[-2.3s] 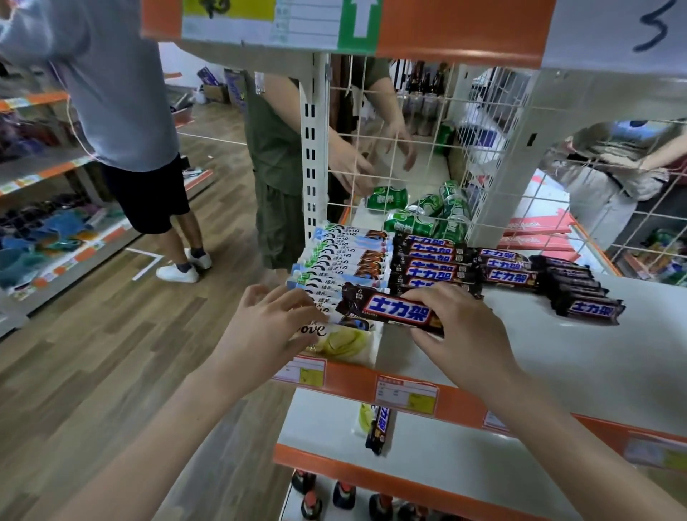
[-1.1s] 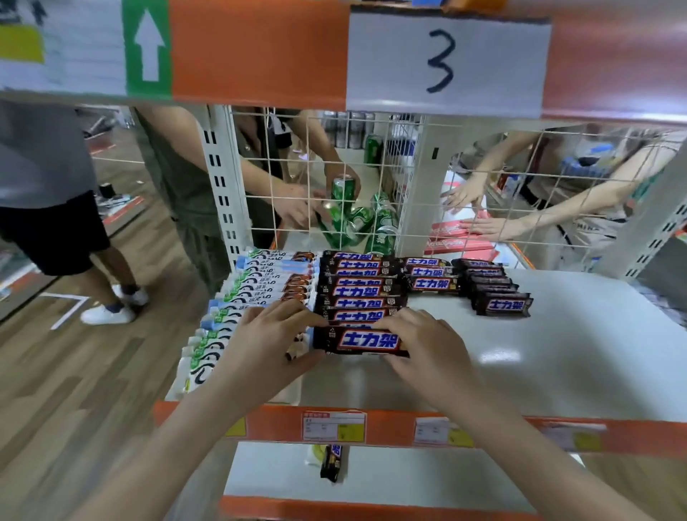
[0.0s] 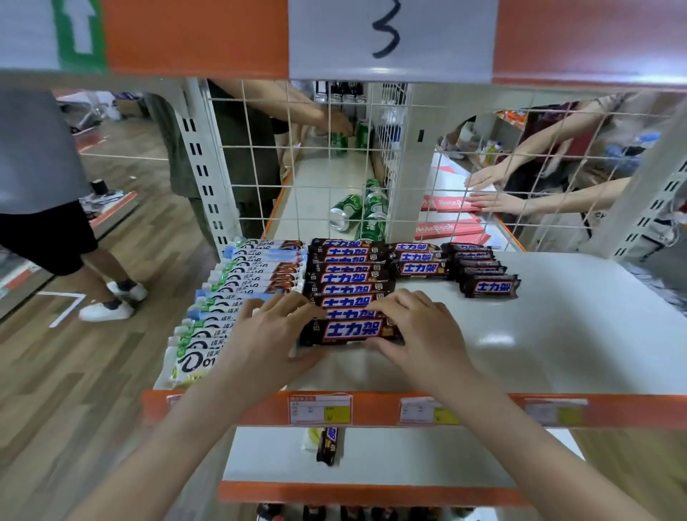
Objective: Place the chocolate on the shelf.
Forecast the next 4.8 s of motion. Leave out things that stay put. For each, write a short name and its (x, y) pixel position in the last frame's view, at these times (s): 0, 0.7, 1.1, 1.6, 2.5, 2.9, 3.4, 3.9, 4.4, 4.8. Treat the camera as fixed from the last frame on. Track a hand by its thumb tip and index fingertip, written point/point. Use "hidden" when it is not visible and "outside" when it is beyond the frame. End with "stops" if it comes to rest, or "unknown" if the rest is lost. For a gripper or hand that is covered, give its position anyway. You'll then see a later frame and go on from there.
brown Snickers bar: (327, 444) (327, 444) (327, 444) (327, 444) (327, 444) (332, 432) (353, 436) (380, 440) (392, 432) (408, 456)
yellow Dove chocolate bar: (312, 437) (312, 437) (312, 437) (312, 437) (312, 437) (312, 437) (326, 429) (367, 469) (367, 464) (379, 491)
left hand: (325, 354)/(321, 318) (363, 504)/(361, 437) outside outside (335, 479)/(333, 456) (318, 467)/(316, 446) (330, 461)/(324, 433) (350, 464)/(358, 433) (360, 466)/(359, 441) (373, 494)/(370, 465)
right hand: (362, 340)/(365, 305) (441, 486)/(428, 442) outside outside (345, 473)/(342, 454) (325, 464)/(319, 439) (360, 455)/(362, 445) (390, 450)/(387, 427) (401, 441)/(401, 421) (421, 471)/(418, 445)

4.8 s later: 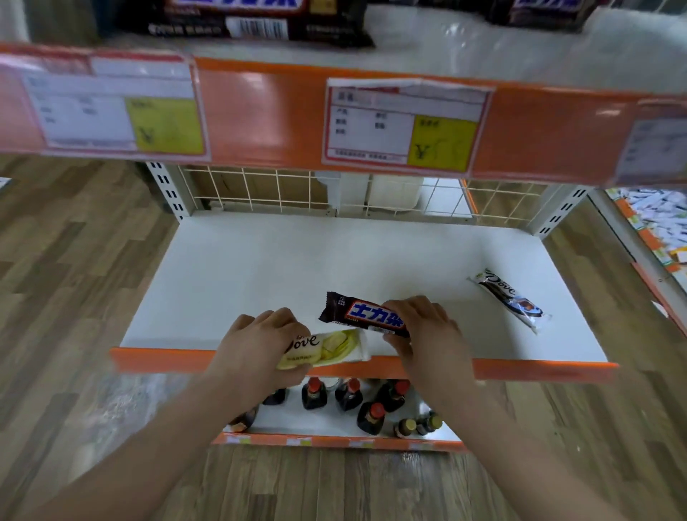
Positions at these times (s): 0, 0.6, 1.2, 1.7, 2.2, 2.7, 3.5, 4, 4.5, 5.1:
brown Snickers bar: (370, 315) (360, 416) hidden hidden (310, 28) (258, 78) (254, 103) (241, 72) (266, 70) (266, 70)
yellow Dove chocolate bar: (319, 348) outside hidden hidden hidden outside outside outside hidden hidden
left hand: (316, 359)/(317, 327) outside/(229, 499) unknown
right hand: (386, 333)/(385, 304) (402, 489)/(393, 428) unknown

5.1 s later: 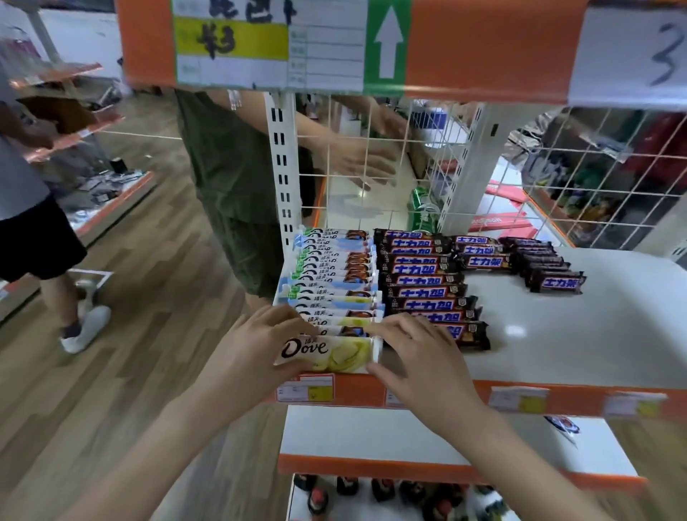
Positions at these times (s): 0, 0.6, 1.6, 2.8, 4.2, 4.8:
white and blue Dove chocolate bar: (561, 424) (561, 424) (561, 424) (561, 424) (552, 417) (553, 436)
left hand: (313, 364)/(319, 329) (319, 364)/(320, 335) (543, 431)/(542, 395) outside/(568, 506) (516, 443)/(525, 433) (521, 452)/(527, 431)
right hand: (364, 364)/(364, 328) (425, 361)/(422, 334) (664, 476)/(651, 441) outside/(605, 507) (553, 420)/(558, 414) (561, 449)/(556, 431)

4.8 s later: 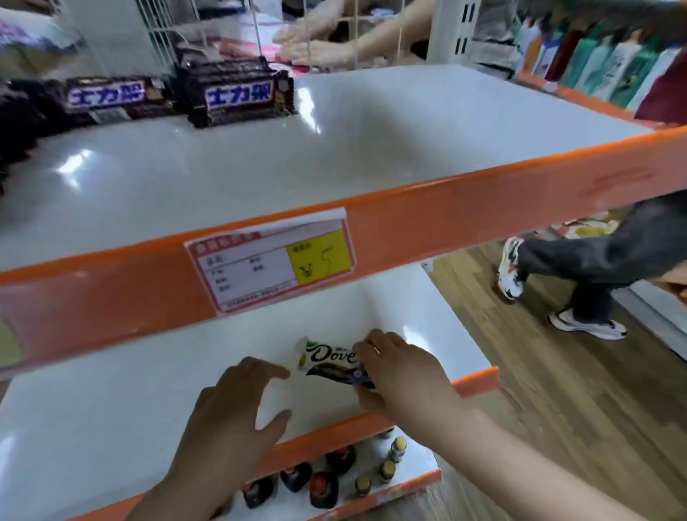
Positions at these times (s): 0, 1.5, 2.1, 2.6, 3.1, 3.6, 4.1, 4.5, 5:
white and blue Dove chocolate bar: (343, 364) (252, 421) outside outside outside outside outside outside outside
left hand: (296, 409)/(297, 373) outside unknown
right hand: (360, 379)/(358, 354) outside/(308, 429) outside unknown

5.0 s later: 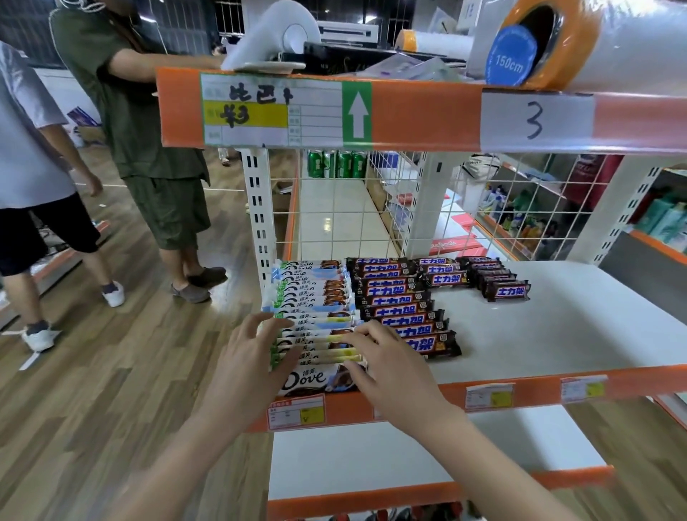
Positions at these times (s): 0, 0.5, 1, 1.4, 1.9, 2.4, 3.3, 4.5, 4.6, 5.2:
left hand: (297, 348)/(291, 321) (308, 347)/(303, 324) (311, 333)/(307, 316) (321, 312)/(322, 289) (319, 311)/(320, 293) (324, 295)/(324, 282) (323, 287)/(324, 272) (325, 283)/(324, 268) (325, 283)/(324, 268) (321, 283)/(316, 265)
right hand: (344, 355)/(335, 332) (338, 337)/(332, 320) (345, 319)/(336, 307) (333, 313)/(326, 294) (329, 312)/(322, 296) (332, 294)/(326, 284) (335, 290)/(330, 276) (331, 286)/(328, 275) (332, 285)/(329, 275) (330, 284)/(324, 270)

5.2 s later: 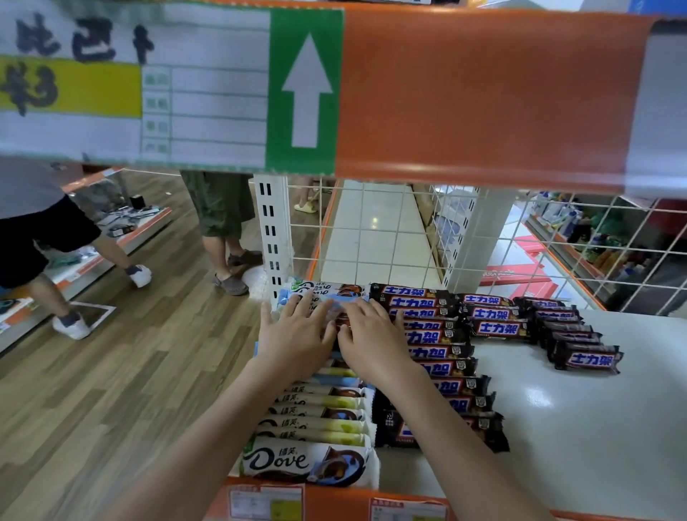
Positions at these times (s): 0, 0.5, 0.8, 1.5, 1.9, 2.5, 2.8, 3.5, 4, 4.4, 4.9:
left hand: (332, 316)/(331, 291) (323, 343)/(330, 320) (322, 347)/(329, 320) (323, 359)/(330, 331) (327, 377)/(333, 347) (417, 393)/(424, 354) (442, 419)/(455, 374) (437, 424)/(442, 394) (433, 393)/(437, 354) (431, 394)/(433, 362) (430, 371)/(429, 343)
right hand: (343, 320)/(340, 299) (334, 346)/(333, 320) (331, 348)/(331, 323) (330, 374)/(323, 333) (322, 387)/(314, 347) (435, 372)/(426, 344) (447, 398)/(440, 357) (446, 401)/(439, 363) (453, 376)/(455, 335) (445, 380)/(450, 343) (431, 359)/(439, 328)

